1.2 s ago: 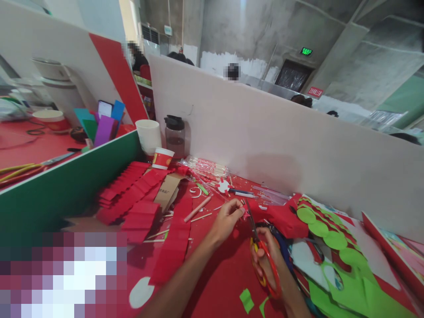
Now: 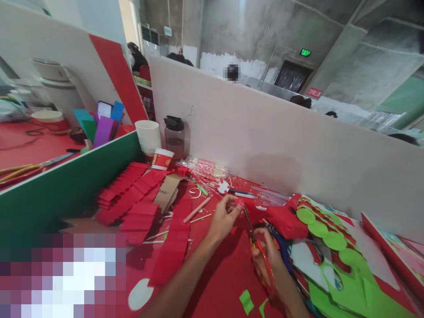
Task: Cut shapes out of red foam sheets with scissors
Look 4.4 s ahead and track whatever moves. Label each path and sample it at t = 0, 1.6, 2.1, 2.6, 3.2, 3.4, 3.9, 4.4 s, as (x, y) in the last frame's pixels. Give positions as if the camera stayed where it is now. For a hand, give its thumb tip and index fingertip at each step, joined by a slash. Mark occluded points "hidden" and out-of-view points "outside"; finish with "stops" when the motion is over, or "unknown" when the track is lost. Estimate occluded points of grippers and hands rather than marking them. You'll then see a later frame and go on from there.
red and yellow scissors: (257, 246) (277, 262) (280, 264) (284, 268) (281, 264) stops
small red foam piece: (240, 205) (245, 210) (247, 212) (249, 213) (254, 216) stops
left hand: (245, 205)/(239, 205) (248, 209)/(245, 209) (248, 208)/(245, 208) (250, 210)/(247, 209) (258, 215)/(252, 214) (259, 218)/(251, 214) stops
right hand: (251, 244)/(253, 237) (274, 260)/(273, 257) unknown

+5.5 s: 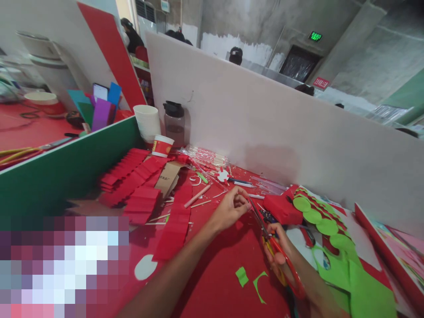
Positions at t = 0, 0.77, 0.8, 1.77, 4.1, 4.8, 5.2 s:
red and yellow scissors: (272, 244) (272, 243) (272, 243) (271, 241) (268, 239) (263, 236) (263, 236)
right hand: (274, 256)/(267, 238) (274, 250)/(268, 239) (272, 250)/(268, 239) (261, 244)/(267, 238) (260, 232)/(263, 231) (269, 243)/(261, 229) (270, 249)/(260, 229)

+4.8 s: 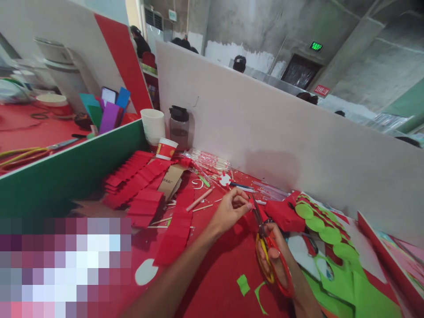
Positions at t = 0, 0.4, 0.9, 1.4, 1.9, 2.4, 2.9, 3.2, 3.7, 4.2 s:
right hand: (273, 250)/(263, 236) (273, 257)/(262, 235) (274, 258)/(261, 235) (263, 241)/(263, 236) (257, 238)/(263, 235) (258, 241)/(262, 235) (262, 249)/(260, 236) (267, 250)/(260, 238) (256, 239)/(260, 237) (254, 240)/(261, 237)

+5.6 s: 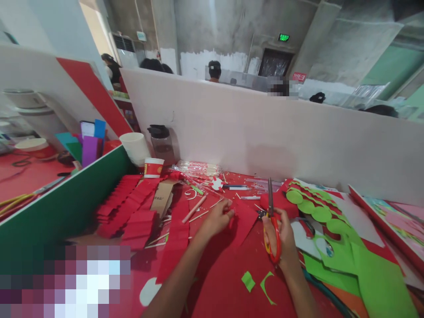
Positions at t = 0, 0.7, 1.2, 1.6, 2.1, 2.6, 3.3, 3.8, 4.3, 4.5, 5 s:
red and yellow scissors: (272, 224) (256, 234) (250, 242) (253, 255) (268, 225) (262, 226) (268, 224) (255, 227) (249, 234) stops
small red foam piece: hidden (217, 189) (213, 186) (214, 188) (231, 203) (249, 226) (252, 220) (237, 200) stops
right hand: (261, 217)/(267, 213) (249, 231)/(247, 223) (252, 246)/(246, 239) (253, 259)/(249, 257) (258, 223)/(260, 216) (248, 226)/(257, 214) (253, 221)/(263, 214) (245, 228)/(249, 218) (236, 235)/(240, 221) stops

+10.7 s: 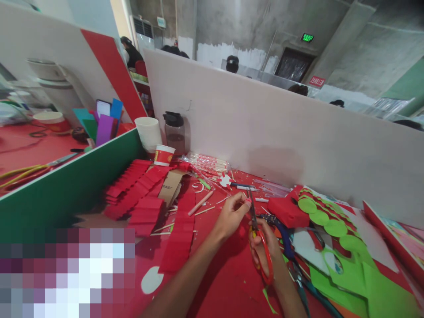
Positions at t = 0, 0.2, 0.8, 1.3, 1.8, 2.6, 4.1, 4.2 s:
red and yellow scissors: (258, 236) (258, 236) (257, 236) (258, 233) (278, 227) (273, 231) (257, 233) (257, 233)
small red foam piece: (248, 201) (248, 201) (248, 202) (248, 203) (259, 224) (255, 213) (246, 199) (246, 199)
left hand: (254, 200)/(247, 211) (254, 199)/(247, 211) (253, 199)/(246, 210) (253, 201)/(248, 211) (265, 223)/(257, 225) (261, 213)/(255, 220) (249, 200)/(246, 206) (249, 200)/(246, 206)
right hand: (253, 234)/(247, 225) (252, 234)/(247, 225) (251, 234)/(248, 229) (248, 234)/(249, 227) (264, 222)/(272, 218) (265, 223)/(266, 218) (251, 232)/(247, 227) (251, 231)/(247, 227)

